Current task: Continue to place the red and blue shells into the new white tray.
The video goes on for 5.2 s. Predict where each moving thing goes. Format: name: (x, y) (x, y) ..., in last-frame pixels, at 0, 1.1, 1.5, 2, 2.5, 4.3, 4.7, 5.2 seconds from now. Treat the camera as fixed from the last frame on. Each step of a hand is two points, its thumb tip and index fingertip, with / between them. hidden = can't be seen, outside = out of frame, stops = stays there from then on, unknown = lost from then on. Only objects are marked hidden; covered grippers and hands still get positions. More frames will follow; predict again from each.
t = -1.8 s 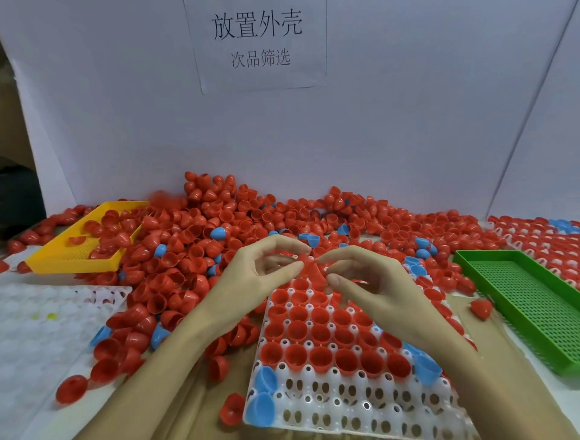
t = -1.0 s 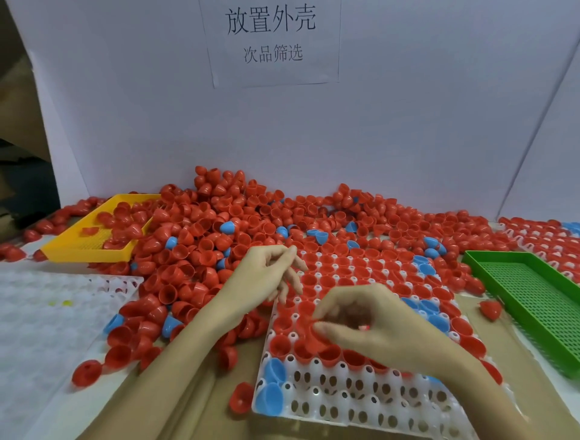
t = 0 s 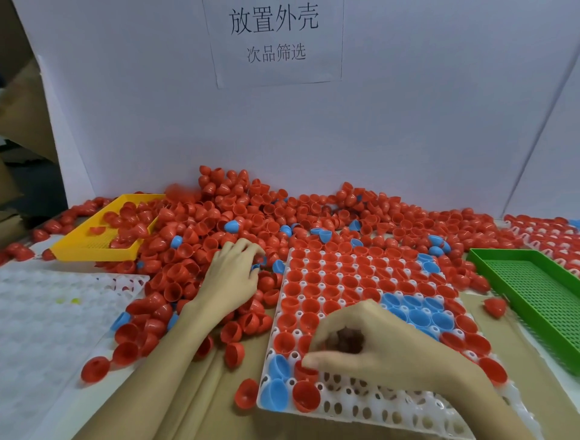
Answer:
red plastic shell: hidden (323, 254) (342, 264) (342, 237) (337, 235) (355, 306) (346, 309) (341, 396)
red plastic shell: hidden hidden hidden (298, 232) (293, 254) (332, 300) (353, 325) (334, 374)
left hand: (256, 267)/(263, 253) (318, 263)/(317, 246) (338, 277)/(341, 256) (302, 240)/(299, 222) (289, 244)/(284, 233) (337, 315)/(330, 289) (348, 325)/(339, 291) (274, 238)/(268, 258)
right hand: (303, 362)/(312, 368) (356, 276)/(350, 244) (348, 280)/(345, 262) (360, 229)/(363, 225) (350, 228)/(349, 217) (359, 305)/(357, 289) (348, 303)/(346, 298) (340, 392)/(345, 378)

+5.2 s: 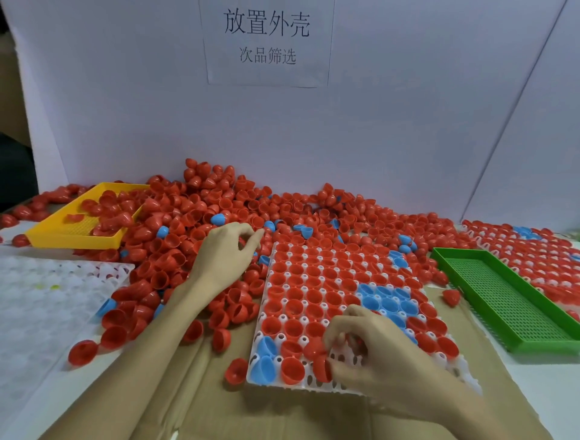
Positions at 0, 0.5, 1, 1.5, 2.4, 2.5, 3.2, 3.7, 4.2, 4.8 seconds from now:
red plastic shell: hidden hidden hidden hidden (279, 229) (299, 252) (313, 280) (340, 308) (343, 382) (342, 380)
red plastic shell: hidden hidden hidden hidden (255, 234) (281, 252) (315, 266) (332, 296) (339, 354) (338, 355)
left hand: (262, 230)/(256, 249) (256, 256)/(268, 248) (253, 246)/(253, 239) (258, 238)/(255, 231) (274, 240)/(266, 230) (289, 262)/(285, 254) (321, 289)/(321, 255) (330, 277)/(329, 265) (301, 257)/(299, 269) (241, 253)/(249, 237)
right hand: (322, 365)/(326, 354) (302, 360)/(306, 351) (327, 282)/(328, 293) (334, 274)/(333, 283) (343, 270)/(339, 278) (344, 265)/(337, 267) (329, 277)/(326, 276) (347, 302)/(342, 296) (344, 372)/(341, 364) (347, 267)/(348, 277)

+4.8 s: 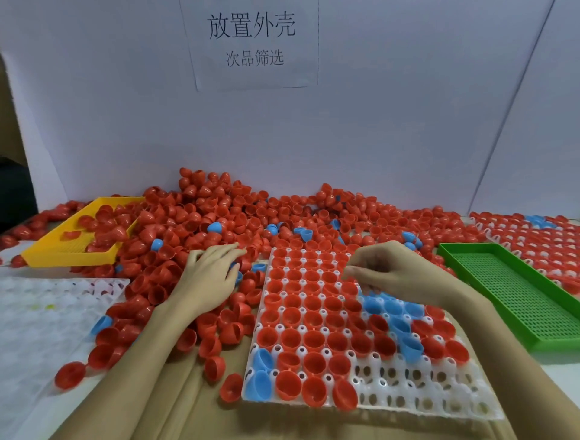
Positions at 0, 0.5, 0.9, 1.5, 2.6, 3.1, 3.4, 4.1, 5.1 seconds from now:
red plastic shell: hidden hidden hidden hidden (283, 248) (319, 270) (322, 292) (363, 324) (370, 393)
red plastic shell: hidden hidden hidden hidden (265, 247) (302, 268) (305, 281) (355, 310) (365, 368)
left hand: (237, 261)/(246, 244) (232, 253)/(239, 253) (266, 244)/(262, 234) (257, 231)/(261, 225) (273, 250)/(280, 234) (308, 270)/(317, 258) (308, 252)/(307, 296) (274, 226)/(303, 272) (221, 257)/(219, 239)
right hand: (344, 271)/(346, 281) (383, 247)/(378, 258) (389, 248)/(381, 248) (392, 246)/(383, 245) (387, 248)/(371, 253) (332, 291)/(316, 258) (335, 280)/(326, 253) (365, 318)/(359, 314) (375, 249)/(372, 265)

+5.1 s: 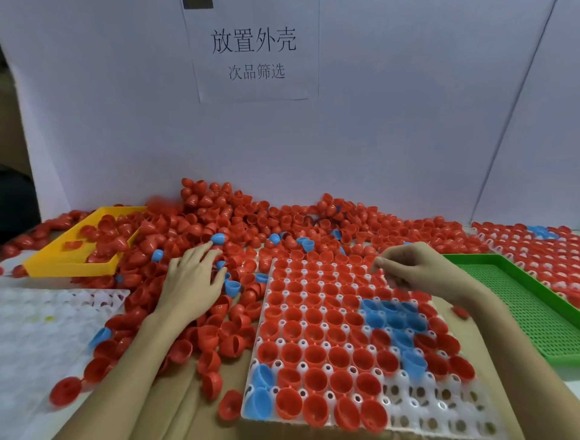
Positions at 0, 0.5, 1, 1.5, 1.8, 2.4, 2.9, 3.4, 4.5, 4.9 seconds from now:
red plastic shell: hidden hidden hidden hidden hidden (306, 248) (335, 288) (370, 311) (380, 355) (398, 415)
red plastic shell: hidden hidden hidden hidden hidden (290, 256) (320, 284) (365, 296) (367, 334) (392, 387)
left hand: (220, 268)/(219, 249) (224, 237)/(213, 226) (254, 239)/(249, 232) (269, 244)/(272, 245) (249, 232)/(249, 211) (302, 265)/(303, 237) (317, 278)/(324, 273) (307, 268)/(316, 266) (339, 301)/(339, 272) (308, 277)/(317, 290)
right hand: (375, 260)/(373, 277) (391, 248)/(382, 255) (390, 253)/(383, 262) (391, 251)/(381, 265) (387, 255)/(379, 270) (379, 264)/(369, 259) (350, 281)/(341, 286) (369, 306)/(362, 297) (380, 344)/(376, 343) (398, 407)/(388, 392)

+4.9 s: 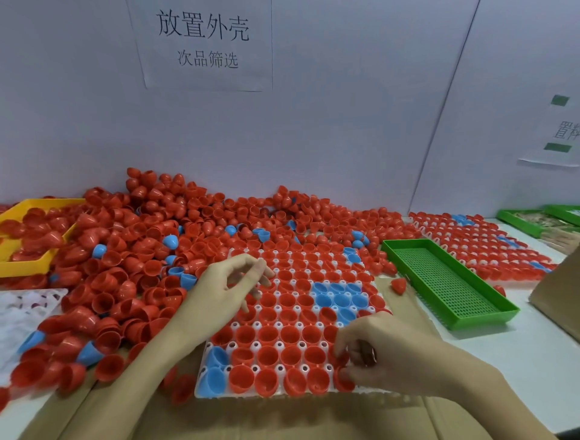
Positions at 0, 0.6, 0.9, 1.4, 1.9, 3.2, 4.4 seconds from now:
red plastic shell: hidden hidden hidden (224, 247) (309, 264) (305, 257) (366, 382)
red plastic shell: hidden hidden hidden (212, 241) (291, 265) (295, 276) (360, 357)
left hand: (262, 263)/(271, 275) (192, 267)/(196, 265) (201, 259)/(209, 249) (224, 238)/(221, 238) (301, 264)/(290, 265) (290, 253)/(302, 300) (260, 241)/(277, 279)
right hand: (343, 372)/(336, 361) (336, 237)/(332, 255) (353, 227)/(344, 248) (349, 236)/(343, 259) (318, 262)/(308, 260) (309, 280)/(321, 256) (362, 371)/(358, 361)

